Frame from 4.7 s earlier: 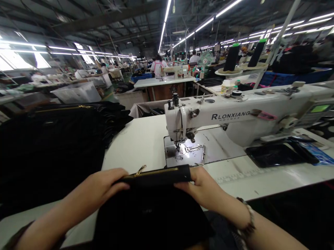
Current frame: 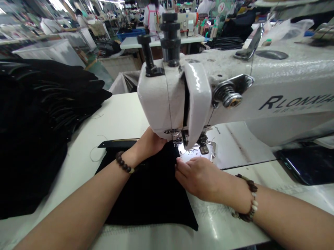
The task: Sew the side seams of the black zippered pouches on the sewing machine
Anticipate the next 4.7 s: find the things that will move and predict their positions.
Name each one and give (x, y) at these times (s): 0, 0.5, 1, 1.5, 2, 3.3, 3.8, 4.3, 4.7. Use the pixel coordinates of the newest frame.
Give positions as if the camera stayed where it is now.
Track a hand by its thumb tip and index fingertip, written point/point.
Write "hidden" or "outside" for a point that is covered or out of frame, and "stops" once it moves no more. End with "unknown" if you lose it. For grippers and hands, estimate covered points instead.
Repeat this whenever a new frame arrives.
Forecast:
black zippered pouch: (146, 186) (147, 185) (145, 185) (133, 180) (136, 168) (130, 174) (136, 174) (133, 169) (134, 169)
right hand: (182, 174)/(181, 175) (182, 172)/(180, 174) (182, 177)/(178, 174) (181, 181)/(178, 177) (179, 165)/(179, 167) (186, 157)/(192, 152) (195, 184)/(186, 176) (185, 192)/(174, 183) (190, 200)/(183, 200)

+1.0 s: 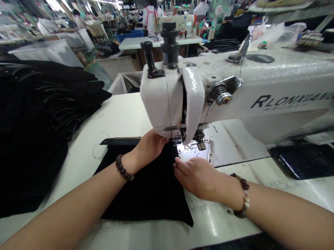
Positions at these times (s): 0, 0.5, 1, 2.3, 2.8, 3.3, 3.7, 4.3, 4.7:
black zippered pouch: (145, 183) (134, 178) (137, 166) (131, 171) (136, 171) (134, 167) stops
right hand: (181, 174)/(177, 172) (180, 178)/(177, 175) (178, 162)/(178, 165) (184, 155)/(191, 150) (194, 181)/(184, 173) (184, 188)/(174, 180) (189, 196)/(182, 196) (192, 209)/(192, 205) (192, 217)/(191, 209)

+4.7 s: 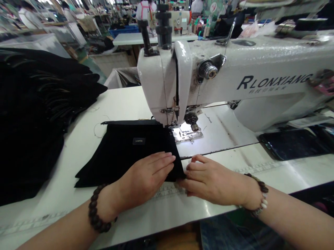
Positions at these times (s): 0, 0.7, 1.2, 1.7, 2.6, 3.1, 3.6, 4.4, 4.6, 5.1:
black zippered pouch: (133, 153) (133, 154) (133, 154) (132, 154) (133, 154) (132, 153) (133, 137) (128, 121) stops
left hand: (166, 172)/(174, 167) (169, 180)/(178, 173) (171, 184)/(177, 175) (171, 183)/(178, 174) (172, 185)/(178, 177) (170, 183)/(178, 179) (166, 159)/(172, 156) (163, 135)/(168, 137) stops
right hand: (187, 194)/(186, 189) (188, 201)/(182, 187) (189, 202)/(186, 187) (190, 204)/(191, 191) (190, 203)/(189, 189) (186, 199)/(182, 183) (177, 174)/(178, 160) (174, 161)/(173, 145) stops

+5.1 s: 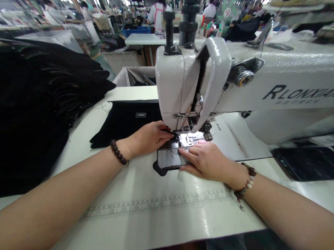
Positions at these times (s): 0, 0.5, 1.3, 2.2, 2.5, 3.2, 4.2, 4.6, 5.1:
black zippered pouch: (133, 122) (140, 203) (155, 203) (150, 234) (149, 232) (150, 241) (147, 227) (149, 174) (150, 146)
left hand: (170, 138)/(173, 139) (170, 154)/(176, 148) outside/(190, 202) outside outside outside outside (179, 233)/(185, 233) (175, 185)/(176, 186)
right hand: (180, 168)/(180, 152) (185, 165)/(184, 155) (202, 200)/(207, 204) outside outside outside unknown

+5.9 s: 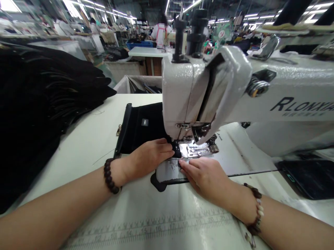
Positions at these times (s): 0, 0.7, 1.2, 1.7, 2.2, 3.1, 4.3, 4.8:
black zippered pouch: (148, 129) (146, 124) (128, 214) (130, 215) (124, 222) (135, 185) (134, 145) (135, 152)
left hand: (169, 155)/(173, 157) (165, 144)/(168, 143) outside/(182, 219) outside/(184, 236) outside/(185, 227) (175, 212)/(185, 195) (172, 156)/(174, 154) (167, 170)/(176, 162)
right hand: (183, 168)/(181, 165) (182, 168)/(181, 167) (189, 177)/(183, 172) (188, 182)/(183, 178) outside/(193, 239) (199, 225)/(191, 221) (195, 173)/(202, 179) (186, 180)/(184, 164)

